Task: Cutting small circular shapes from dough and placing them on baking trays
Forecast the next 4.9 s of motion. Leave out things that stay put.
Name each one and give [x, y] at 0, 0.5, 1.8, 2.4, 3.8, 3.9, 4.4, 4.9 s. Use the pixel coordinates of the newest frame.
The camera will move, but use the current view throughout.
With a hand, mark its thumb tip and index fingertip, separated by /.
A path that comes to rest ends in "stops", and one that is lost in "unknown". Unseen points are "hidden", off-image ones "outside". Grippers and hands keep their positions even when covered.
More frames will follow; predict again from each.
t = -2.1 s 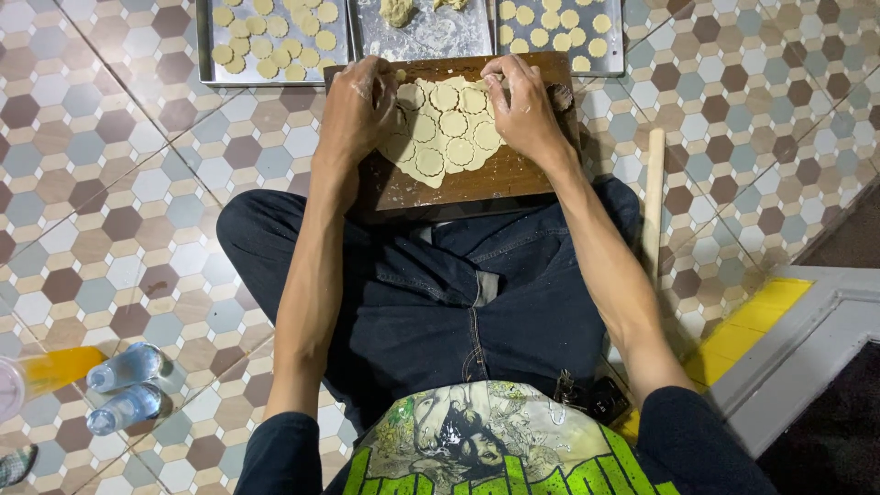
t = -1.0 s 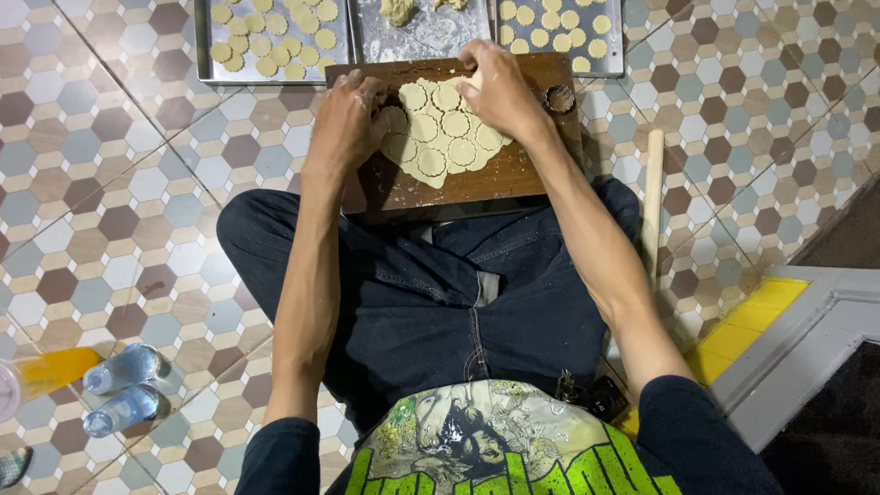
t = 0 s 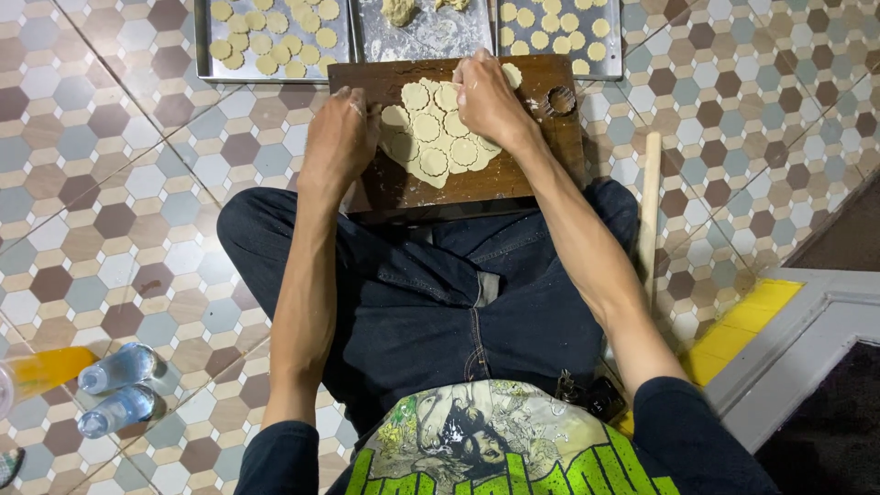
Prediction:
dough sheet trimmings: [437, 135] [436, 134] [430, 132] [434, 132] [446, 153] [451, 150] [485, 145] [510, 146]
left hand: [372, 114]/[364, 116] [366, 124]/[365, 119] [389, 110]/[387, 126] [400, 100]/[390, 96] [408, 162]/[410, 156] [415, 179]/[418, 169] [445, 159]/[449, 157] [426, 154]/[425, 151]
right hand: [468, 94]/[459, 91] [448, 82]/[433, 58] [443, 95]/[441, 92] [431, 84]/[427, 80] [468, 156]/[464, 155] [476, 167]/[473, 167] [443, 186]/[446, 176] [508, 162]/[512, 162]

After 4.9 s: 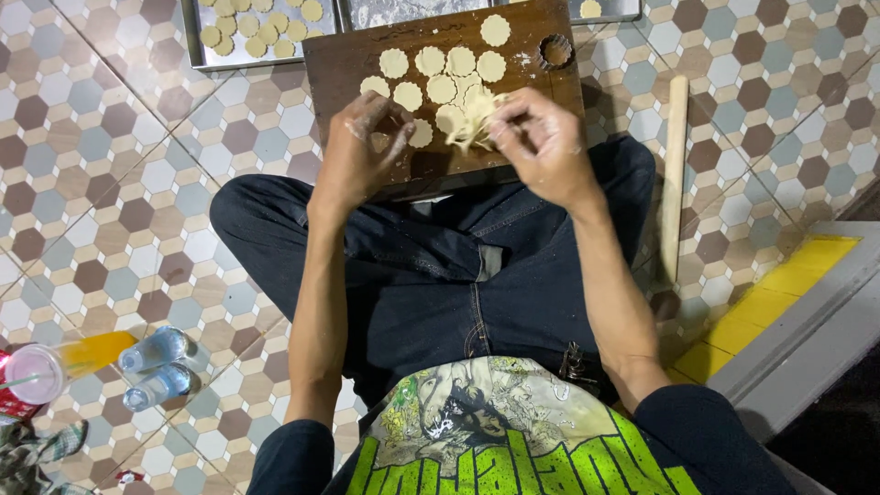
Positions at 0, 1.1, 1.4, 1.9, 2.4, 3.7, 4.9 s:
dough sheet trimmings: [474, 117] [491, 64] [492, 87] [517, 84] [532, 87] [534, 98] [527, 94]
left hand: [409, 128]/[407, 125] [476, 100]/[479, 78] [462, 83]/[465, 79] [462, 82]/[458, 86] [476, 117]/[465, 95] [465, 38]/[467, 17] [535, 88]/[522, 64]
right hand: [491, 131]/[495, 130] [504, 55]/[507, 43] [520, 48]/[522, 47] [530, 110]/[517, 87] [542, 111]/[541, 106] [509, 191]/[513, 196] [577, 148]/[571, 136]

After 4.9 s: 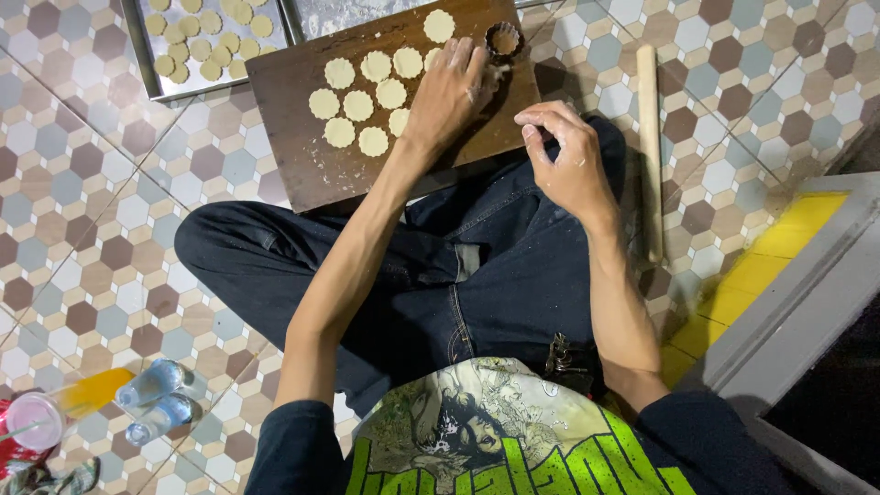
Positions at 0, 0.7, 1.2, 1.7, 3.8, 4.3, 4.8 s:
dough sheet trimmings: [484, 80] [494, 113] [419, 103] [352, 114] hidden hidden hidden
round fluted metal cutter: [503, 40] [503, 40] [503, 40] [503, 40] [514, 38] [490, 2] outside
left hand: [493, 71]/[476, 49] [449, 52]/[474, 58] [396, 79]/[427, 73] [374, 77]/[387, 77] unknown
right hand: [527, 131]/[519, 120] [506, 76]/[480, 67] [428, 115]/[414, 103] [442, 108]/[426, 78] [486, 56]/[493, 26] [460, 37]/[459, 5] [454, 22]/outside

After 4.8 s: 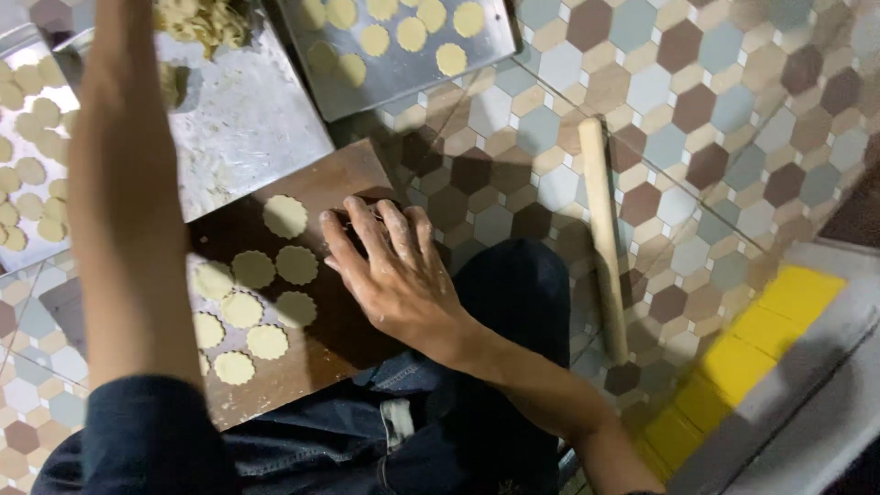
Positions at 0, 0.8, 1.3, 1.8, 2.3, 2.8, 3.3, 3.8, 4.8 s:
round fluted metal cutter: [364, 231] [362, 240] [367, 236] [384, 244] [396, 254] [398, 253] [403, 251] [402, 250] [389, 285]
left hand: [358, 3]/[341, 8] [315, 44]/[299, 46] unknown
right hand: [329, 253]/[323, 211] [335, 263]/[324, 225] [357, 246]/[332, 228] [346, 269]/[347, 227] [359, 279]/[356, 244] [361, 277]/[359, 241] [366, 277]/[364, 241] [367, 278]/[364, 243] [348, 308]/[349, 274]

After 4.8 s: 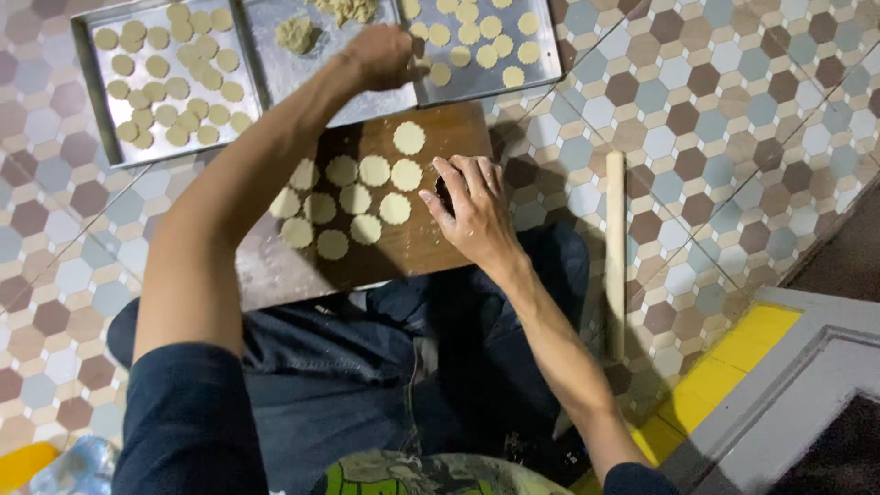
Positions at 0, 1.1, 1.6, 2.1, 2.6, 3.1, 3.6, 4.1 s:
scalloped dough round: [408, 138] [420, 121] [424, 115] [425, 118] [420, 127] [460, 91] [503, 53] [503, 53]
left hand: [422, 71]/[409, 61] [273, 96]/[277, 132] [278, 91]/[279, 122] [274, 94]/[277, 116] [271, 95]/[270, 133] [267, 96]/[266, 127] [273, 90]/[277, 116] [269, 90]/[269, 120]
right hand: [422, 193]/[434, 160] [419, 127]/[416, 111] [423, 105]/[421, 110] [417, 121]/[414, 106] [414, 127]/[407, 125] unknown

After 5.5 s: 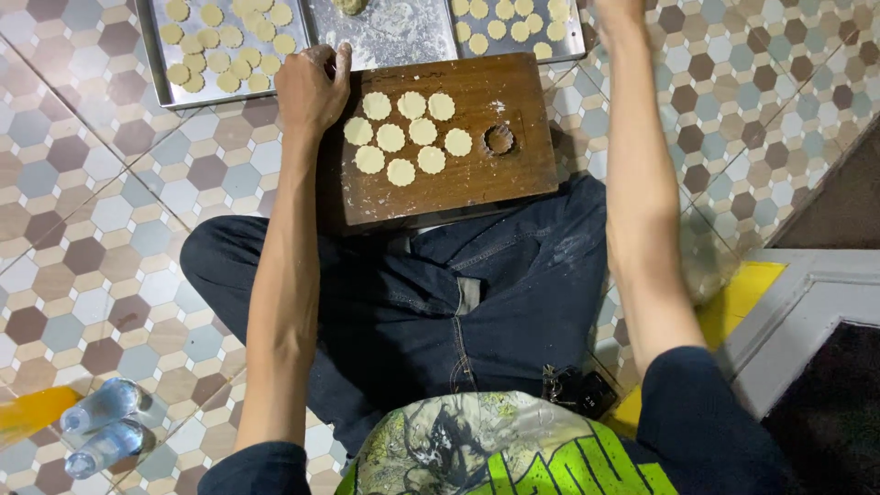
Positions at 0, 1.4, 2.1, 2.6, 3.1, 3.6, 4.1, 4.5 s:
scalloped dough round: [441, 106] [441, 107] [491, 43] [524, 0] [534, 3] hidden hidden hidden
right hand: [557, 4]/outside [443, 100]/[439, 98] unknown

